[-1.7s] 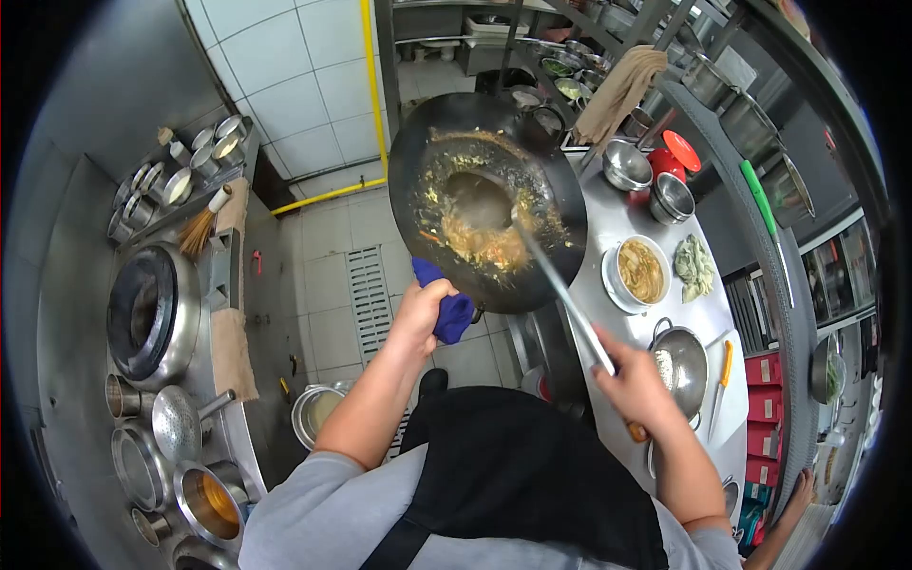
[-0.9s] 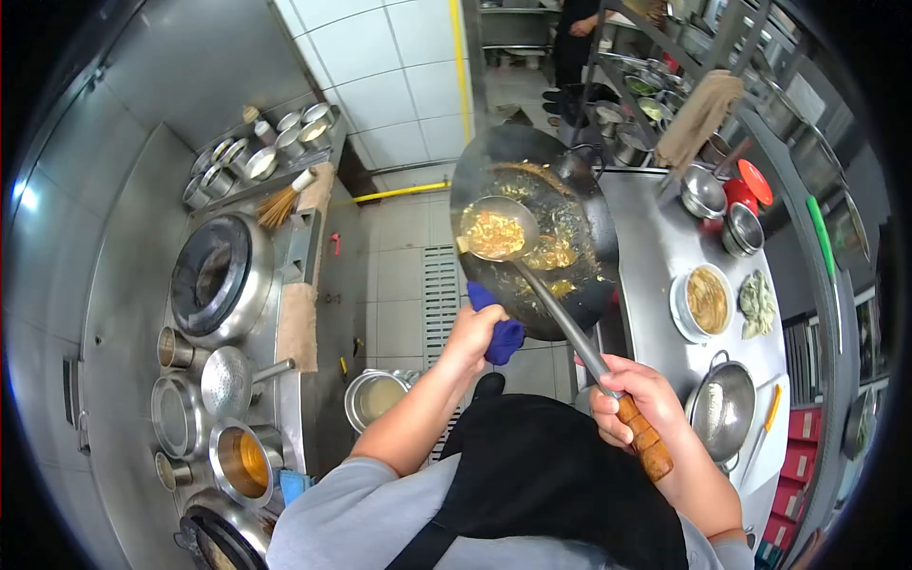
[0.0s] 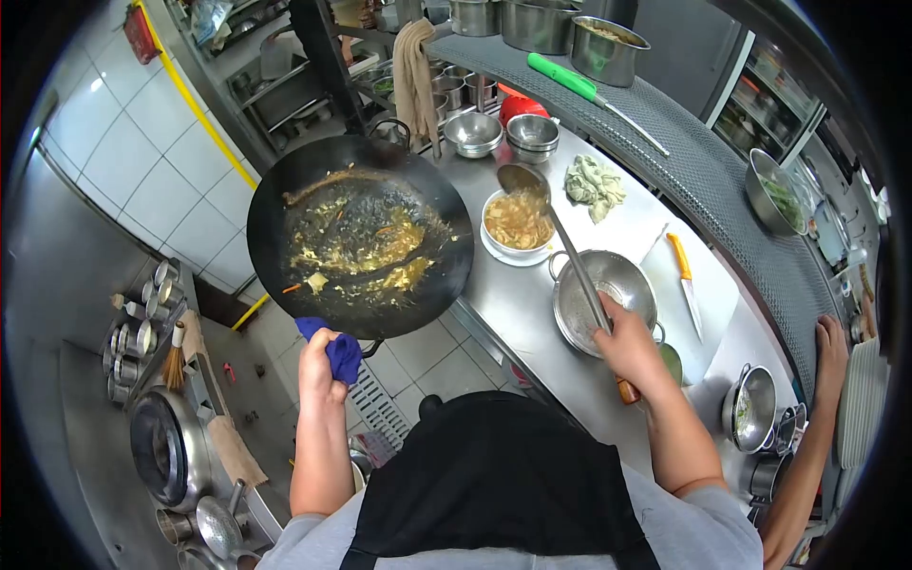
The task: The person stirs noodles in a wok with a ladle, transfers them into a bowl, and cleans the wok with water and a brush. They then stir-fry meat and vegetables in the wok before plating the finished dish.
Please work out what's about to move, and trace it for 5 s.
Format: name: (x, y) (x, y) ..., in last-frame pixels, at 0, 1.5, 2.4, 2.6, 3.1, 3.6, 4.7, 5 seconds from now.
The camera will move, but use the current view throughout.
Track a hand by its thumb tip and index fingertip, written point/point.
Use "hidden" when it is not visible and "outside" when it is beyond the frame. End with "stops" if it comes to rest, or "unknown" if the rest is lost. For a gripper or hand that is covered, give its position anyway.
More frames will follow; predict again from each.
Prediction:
black wok: (361, 237) (283, 286) (259, 341) (269, 346) (268, 351) (289, 356) (297, 310) (294, 290)
steel ladle with wooden handle: (573, 259) (371, 298) (277, 385) (283, 381) (358, 341) (330, 390) (321, 314) (504, 264)
dark blue cloth: (336, 351) (305, 385) (299, 401) (303, 403) (298, 422) (307, 415) (281, 400) (273, 383)
left hand: (336, 329)/(325, 343) (295, 370)/(300, 367) (292, 393)/(291, 390) (296, 396)/(296, 392) (291, 412)/(292, 408) (301, 407)/(303, 403) (274, 383)/(276, 387) (266, 365)/(270, 366)
right hand: (599, 330)/(600, 293) (472, 344)/(439, 309) (305, 405)/(308, 398) (336, 402)/(323, 400) (404, 363)/(399, 359) (409, 404)/(381, 409) (387, 371)/(366, 353) (519, 366)/(518, 321)

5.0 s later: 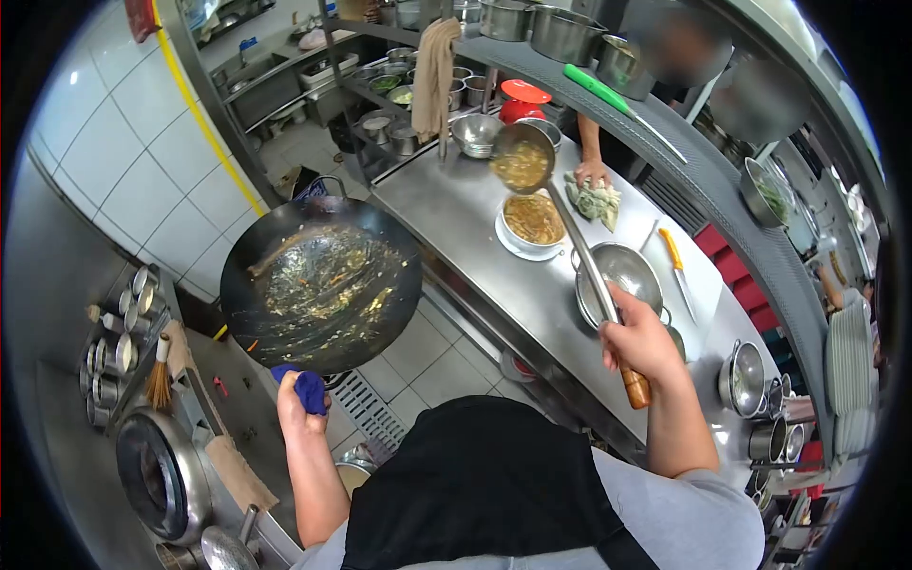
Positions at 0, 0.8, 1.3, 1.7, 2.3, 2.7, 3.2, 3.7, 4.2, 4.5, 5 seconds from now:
black wok: (322, 285) (313, 292) (306, 288) (275, 294) (159, 452) (166, 490) (167, 489) (163, 483) stops
steel ladle with wooden handle: (577, 245) (585, 263) (499, 272) (339, 269) (195, 312) (131, 374) (106, 496) (163, 558) outside outside (117, 505)
dark blue cloth: (306, 389) (291, 385) (281, 375) (273, 368) (180, 454) (170, 460) (173, 460) (235, 481) (233, 488) (242, 484) (242, 484)
left hand: (296, 369)/(301, 371) (284, 367)/(286, 376) (274, 359)/(276, 362) (261, 357)/(263, 356) (171, 459)/(170, 452) (165, 466)/(164, 461) (165, 470)/(166, 462) (232, 469)/(239, 482) (234, 475)/(237, 490) (239, 472)/(245, 481) (242, 397)/(243, 400)
right hand: (600, 332)/(587, 296) (596, 334)/(602, 299) (520, 367)/(515, 354) (391, 320)/(400, 319) (246, 310)/(247, 303) (164, 351)/(163, 346) (107, 445)/(102, 454) (158, 556)/(153, 550) (176, 566)/(177, 565) outside (93, 470)/(106, 483)

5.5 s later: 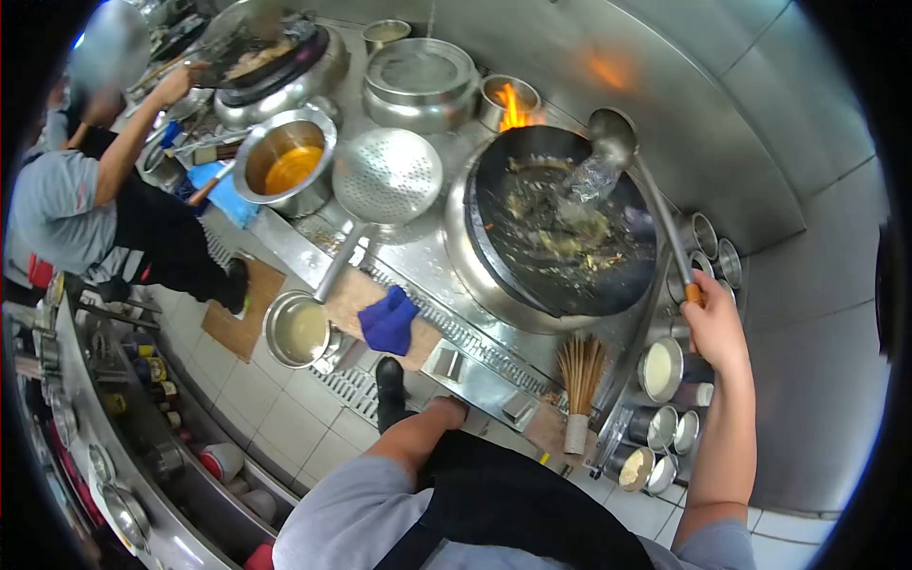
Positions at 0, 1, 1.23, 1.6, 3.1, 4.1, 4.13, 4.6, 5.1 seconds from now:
steel ladle with wooden handle: (658, 207) (432, 55) (444, 30) (436, 81) (692, 152) (433, 73) (436, 71) (574, 206) (686, 314)
left hand: (458, 418)/(459, 408) (277, 438)/(272, 433) (250, 396)/(244, 389) (277, 434)/(273, 431) (562, 324)/(554, 305) (255, 312)/(253, 297) (256, 308)/(255, 292) (316, 298)/(318, 276) (402, 428)/(408, 402)
right hand: (691, 305)/(691, 273) (459, 37)/(458, 41) (439, 41)/(432, 44) (439, 110)/(439, 116) (697, 292)/(707, 257) (452, 62)/(431, 76) (459, 65)/(435, 76) (620, 269)/(585, 257) (673, 416)/(678, 395)

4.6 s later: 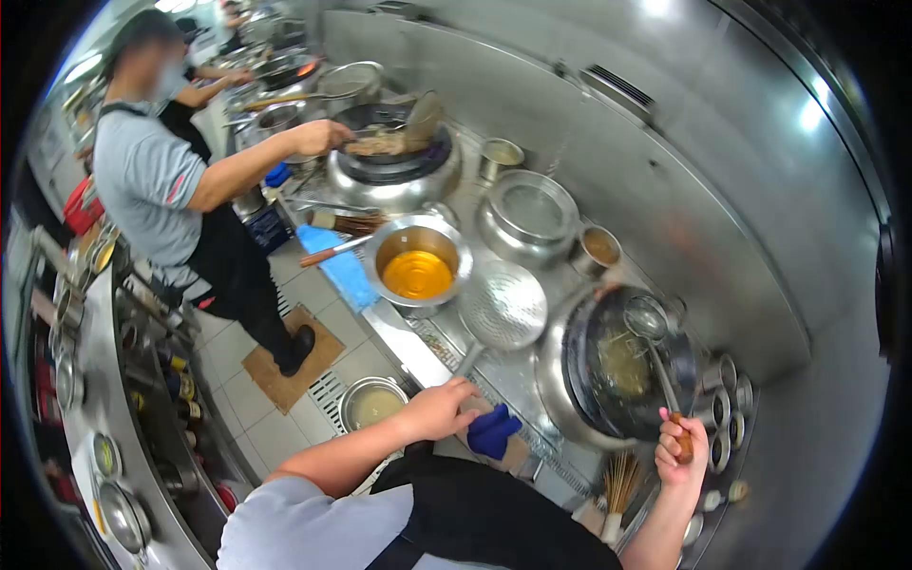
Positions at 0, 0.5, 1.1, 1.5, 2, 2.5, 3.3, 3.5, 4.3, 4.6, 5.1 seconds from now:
steel ladle with wooden handle: (661, 373) (709, 441) (624, 414) (615, 397) (613, 379) (602, 391) (602, 376) (599, 372) (607, 376) (604, 384) (554, 365)
bamboo wok brush: (618, 494) (618, 494) (618, 494) (620, 490) (727, 394) (631, 370) (634, 374) (632, 370) (632, 383) (632, 376) (672, 373)
left hand: (475, 413)/(476, 395) (507, 514)/(510, 495) (579, 446)/(572, 425) (550, 395)/(545, 373) (568, 395)/(574, 381) (566, 404)/(562, 398) (567, 382)/(572, 376) (557, 377)/(564, 365) (570, 394)/(588, 374) (571, 401)/(576, 385) (491, 401)/(471, 399)
right hand: (686, 418)/(668, 410) (693, 507)/(697, 494) (628, 482)/(636, 463) (605, 522)/(628, 509) (722, 455)/(737, 414) (654, 394)/(652, 369) (655, 397)/(655, 377) (646, 398)/(644, 384) (655, 402)/(652, 392) (654, 401)/(649, 384) (679, 411)/(685, 382)

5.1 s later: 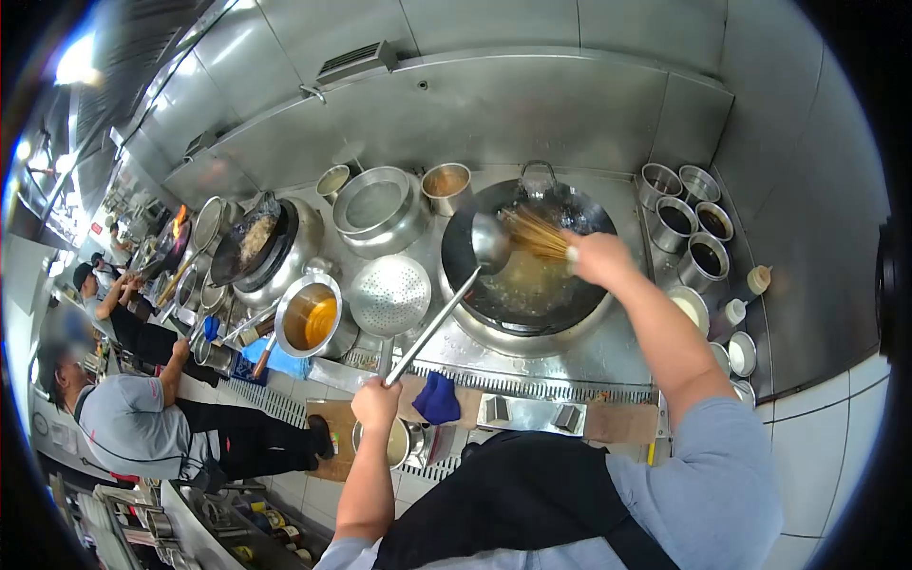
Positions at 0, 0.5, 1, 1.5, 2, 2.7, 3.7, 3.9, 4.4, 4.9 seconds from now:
steel ladle with wooden handle: (445, 313) (420, 298) (388, 301) (387, 362) (402, 364) (395, 352) stops
bamboo wok brush: (543, 238) (546, 186) (522, 241) (465, 278) (472, 277) (479, 256) (532, 219) (514, 269) (526, 276) (543, 208)
left hand: (397, 382)/(385, 389) (405, 382)/(396, 391) (400, 388)/(397, 400) (393, 425)/(387, 433) (394, 424)/(386, 427) (387, 470)/(366, 450) (377, 486)/(356, 470) (390, 496)/(369, 478) (376, 480)/(364, 475) (383, 441)/(377, 431)
right hand: (580, 267)/(567, 235) (585, 244)/(582, 193) (590, 270)/(575, 230) (501, 284)/(505, 274) (497, 279)/(508, 268) (502, 265)/(510, 258) (553, 239)/(560, 232) (539, 268)/(545, 262) (533, 275)/(538, 272) (559, 251)/(560, 250)

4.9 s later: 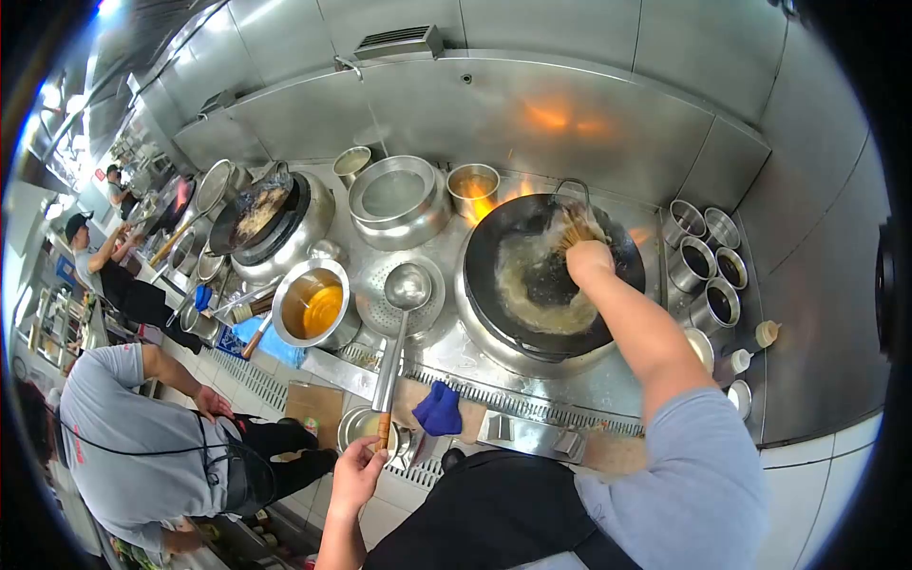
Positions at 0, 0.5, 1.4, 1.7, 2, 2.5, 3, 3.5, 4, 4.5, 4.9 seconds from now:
bamboo wok brush: (577, 231) (543, 264) (585, 246) (610, 275) (585, 304) (565, 251) (538, 285) (529, 320) (559, 297) (581, 285) (507, 273)
left hand: (385, 453)/(378, 440) (424, 449)/(422, 435) (558, 376)/(556, 361) (563, 364)/(549, 364) (554, 365)/(538, 365) (547, 371)/(545, 356) (477, 416)/(477, 399) (429, 442)/(423, 431) (421, 447)/(414, 437) (409, 439)/(402, 430) (416, 443)/(410, 435)
right hand: (586, 277)/(586, 275) (554, 291)/(558, 294) (587, 269)/(591, 269) (617, 316)/(618, 312) (601, 325)/(605, 324) (582, 264)/(586, 266) (555, 294)/(559, 293) (565, 336)/(571, 321) (576, 303)/(581, 305) (594, 299)/(599, 297) (522, 293)/(528, 292)

